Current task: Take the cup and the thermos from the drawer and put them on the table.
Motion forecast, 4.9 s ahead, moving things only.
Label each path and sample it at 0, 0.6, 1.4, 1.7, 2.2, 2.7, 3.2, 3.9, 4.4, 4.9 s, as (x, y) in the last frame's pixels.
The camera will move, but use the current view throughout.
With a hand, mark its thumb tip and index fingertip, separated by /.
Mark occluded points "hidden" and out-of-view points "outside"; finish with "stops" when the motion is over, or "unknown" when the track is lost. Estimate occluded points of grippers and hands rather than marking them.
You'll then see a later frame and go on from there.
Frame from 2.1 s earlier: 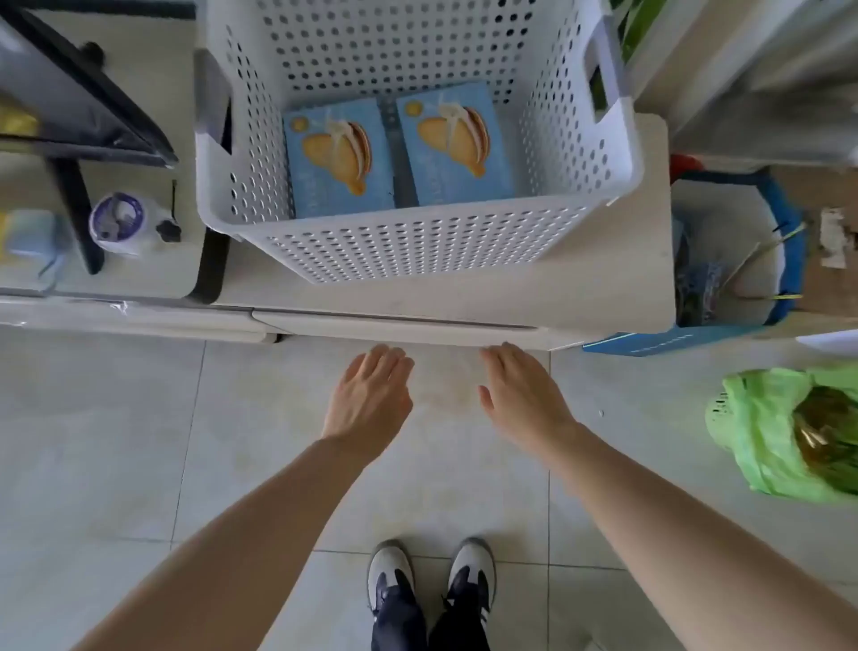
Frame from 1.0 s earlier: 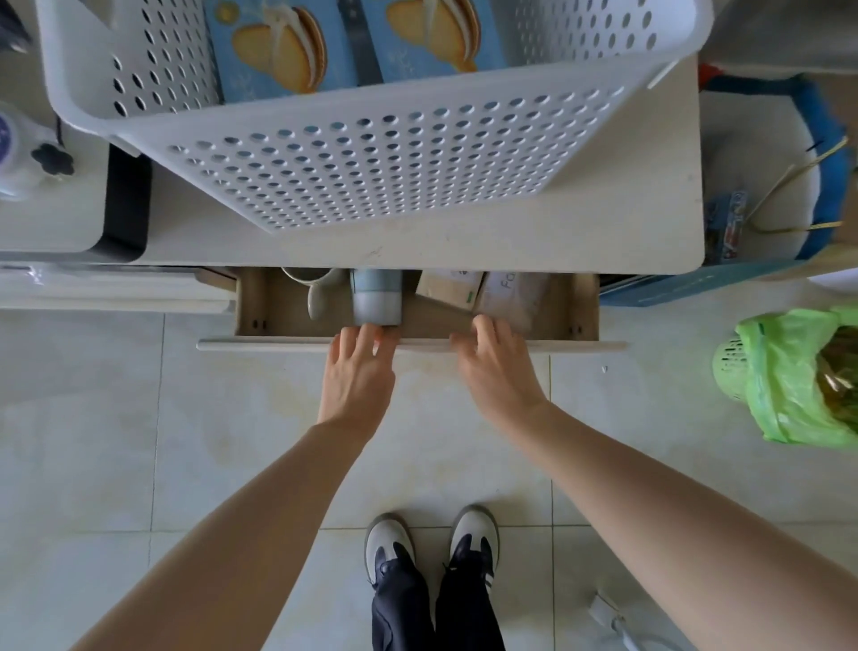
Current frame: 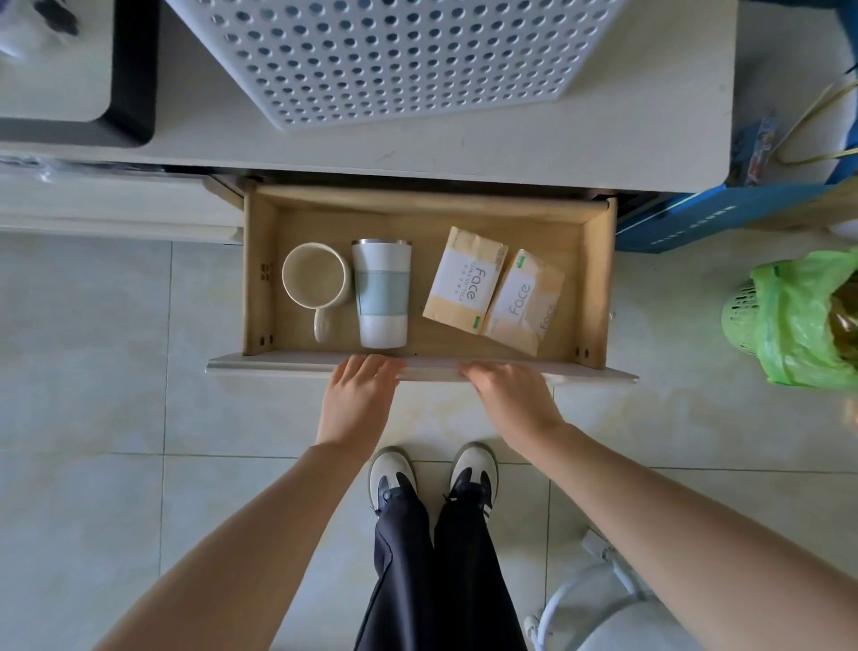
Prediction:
cream mug with handle: (316, 278) (316, 278) (303, 267) (299, 256) (211, 251) hidden hidden hidden hidden hidden
white and teal steel thermos: (382, 293) (382, 293) (369, 290) (371, 281) (338, 261) hidden hidden hidden hidden hidden
left hand: (386, 395)/(393, 373) (316, 331)/(321, 352) (329, 314)/(328, 318) (315, 302)/(325, 320) (265, 310)/(286, 339) outside unknown
right hand: (505, 405)/(471, 381) (431, 321)/(439, 312) (356, 279)/(405, 271) (359, 271)/(411, 263) (331, 277)/(386, 222) outside unknown

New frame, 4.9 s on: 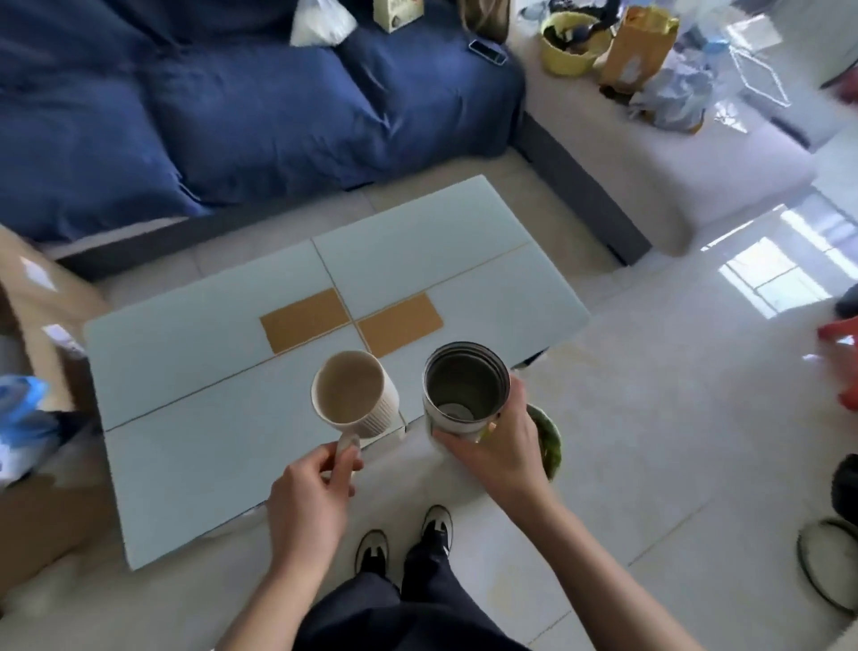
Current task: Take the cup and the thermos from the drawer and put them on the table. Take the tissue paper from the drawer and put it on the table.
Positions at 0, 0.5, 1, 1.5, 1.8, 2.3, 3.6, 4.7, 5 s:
cream mug with handle: (354, 393) (237, 389) (187, 353) (200, 338) (205, 341) (207, 348) (210, 357) stops
white and teal steel thermos: (465, 393) (350, 338) (303, 286) (331, 265) (341, 267) (344, 271) (350, 282) stops
left hand: (354, 440)/(360, 468) (241, 421)/(259, 440) (187, 372)/(204, 388) (208, 354)/(222, 362) (216, 356)/(228, 358) (218, 364)/(225, 365) (228, 385)/(226, 380) (279, 334)/(288, 327) (352, 356)/(363, 349)
right hand: (432, 427)/(484, 372) (334, 377)/(363, 316) (289, 315)/(319, 276) (320, 286)/(342, 257) (331, 285)/(352, 259) (335, 290)/(355, 265) (353, 303)/(369, 284) (380, 347)/(392, 338) (426, 408)/(438, 400)

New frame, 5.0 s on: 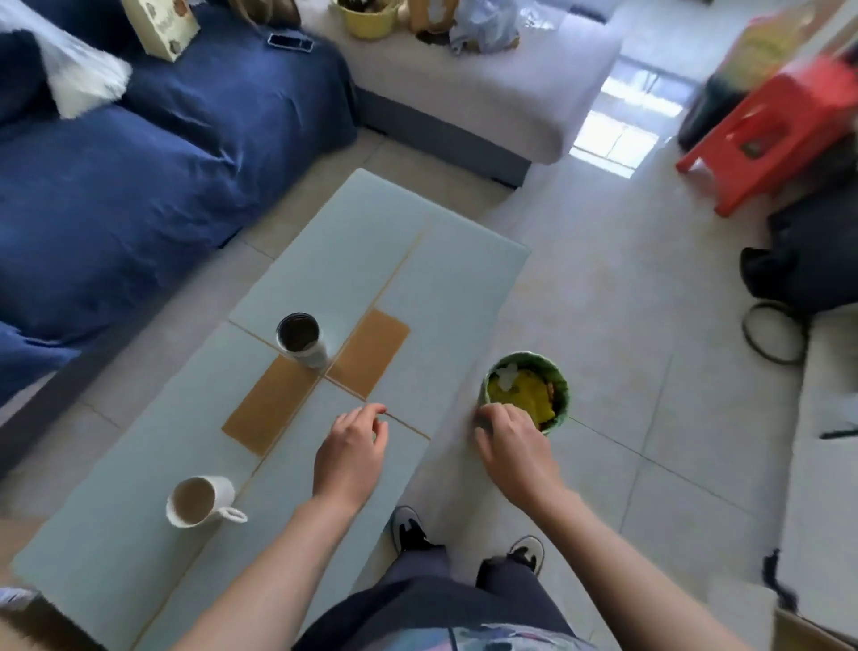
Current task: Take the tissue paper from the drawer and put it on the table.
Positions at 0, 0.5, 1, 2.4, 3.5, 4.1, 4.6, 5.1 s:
left hand: (379, 418)/(382, 403) (651, 490)/(652, 479) outside outside outside outside outside outside
right hand: (480, 424)/(481, 408) (727, 552)/(731, 530) outside outside outside outside outside outside

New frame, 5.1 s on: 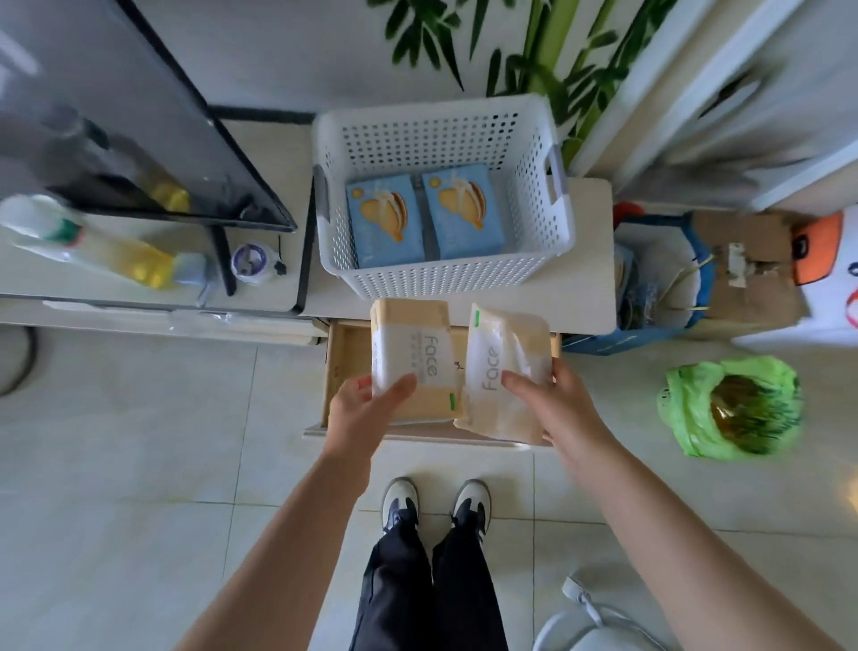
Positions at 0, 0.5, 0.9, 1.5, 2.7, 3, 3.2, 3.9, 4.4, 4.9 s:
neat beige Face tissue pack: (413, 360) (238, 439) outside hidden hidden hidden hidden hidden outside outside
crinkled beige Face tissue pack: (507, 375) (477, 415) outside outside hidden hidden hidden hidden outside outside
left hand: (426, 378)/(398, 378) (248, 508)/(235, 462) outside unknown
right hand: (500, 373)/(516, 359) (459, 427)/(490, 375) outside/(407, 597) unknown

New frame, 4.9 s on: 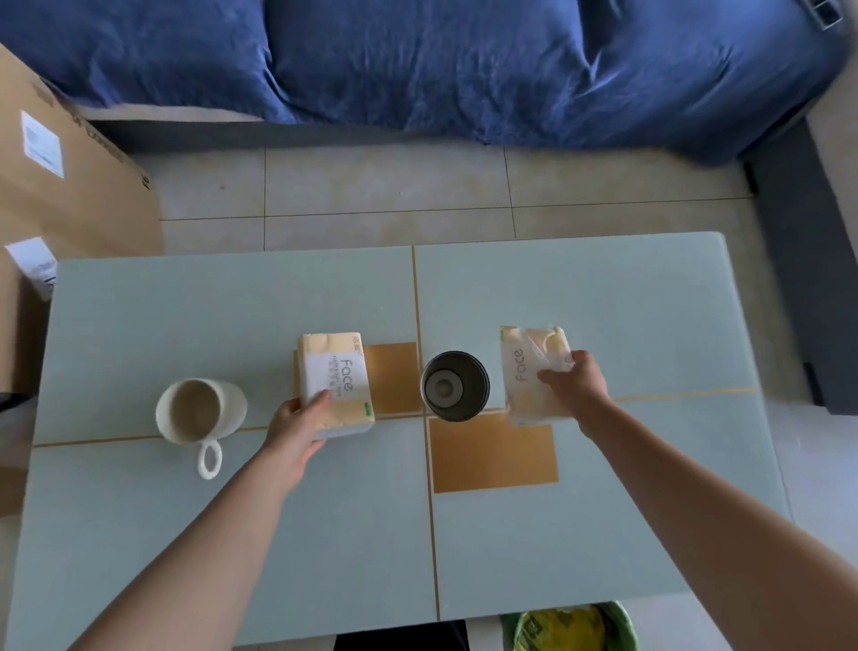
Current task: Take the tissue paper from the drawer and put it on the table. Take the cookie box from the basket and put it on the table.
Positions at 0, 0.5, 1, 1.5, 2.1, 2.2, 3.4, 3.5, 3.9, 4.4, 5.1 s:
left hand: (328, 391)/(324, 393) (324, 393)/(318, 395) (372, 398)/(313, 357) (359, 397)/(307, 353) (348, 431)/(334, 396) (351, 454)/(348, 420) outside outside unknown
right hand: (542, 372)/(559, 360) (536, 362)/(568, 344) (515, 379)/(549, 350) (524, 390)/(556, 358) (583, 472)/(610, 435) (588, 513)/(619, 471) outside unknown

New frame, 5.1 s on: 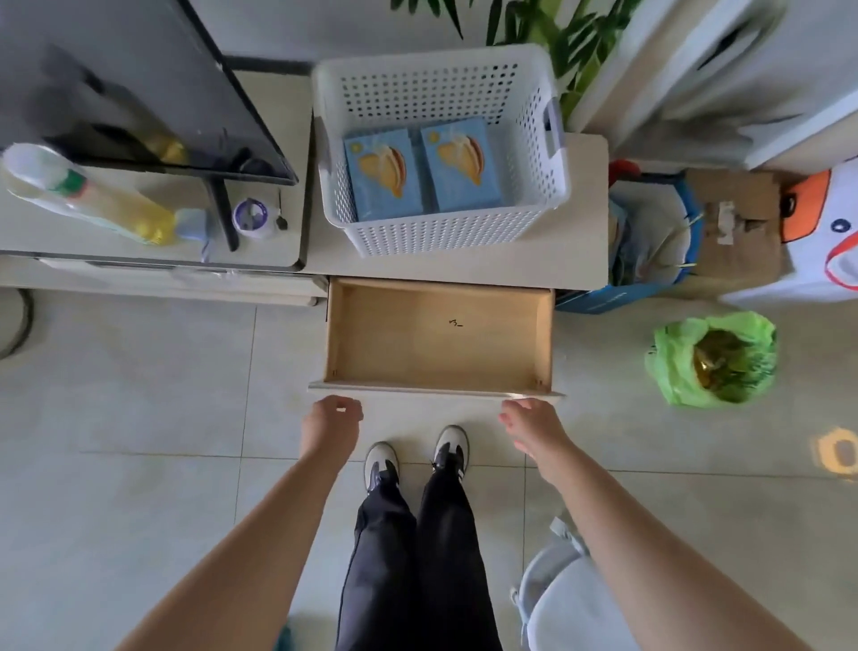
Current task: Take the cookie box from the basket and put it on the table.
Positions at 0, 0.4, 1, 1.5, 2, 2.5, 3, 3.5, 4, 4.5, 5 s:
wooden drawer with white front: (438, 337) (438, 337) (439, 337) (440, 320) (439, 306) (440, 293) (438, 282) (449, 273) (449, 273) hidden hidden
left hand: (351, 408)/(362, 409) (372, 393)/(375, 393) (363, 389)/(362, 394) (360, 367)/(362, 368) (359, 333)/(365, 335) (366, 311)/(364, 310) (376, 297)/(358, 290) (375, 291)/(365, 281) (388, 243)/(397, 238) (372, 153)/(376, 151) (378, 169)/(371, 165)
right hand: (505, 409)/(501, 418) (509, 394)/(506, 399) (513, 393)/(512, 396) (517, 369)/(512, 370) (516, 337)/(511, 339) (507, 315)/(506, 311) (506, 299)/(505, 293) (527, 301)/(527, 303) (537, 256)/(528, 246) (515, 162)/(508, 154) (487, 158)/(488, 154)

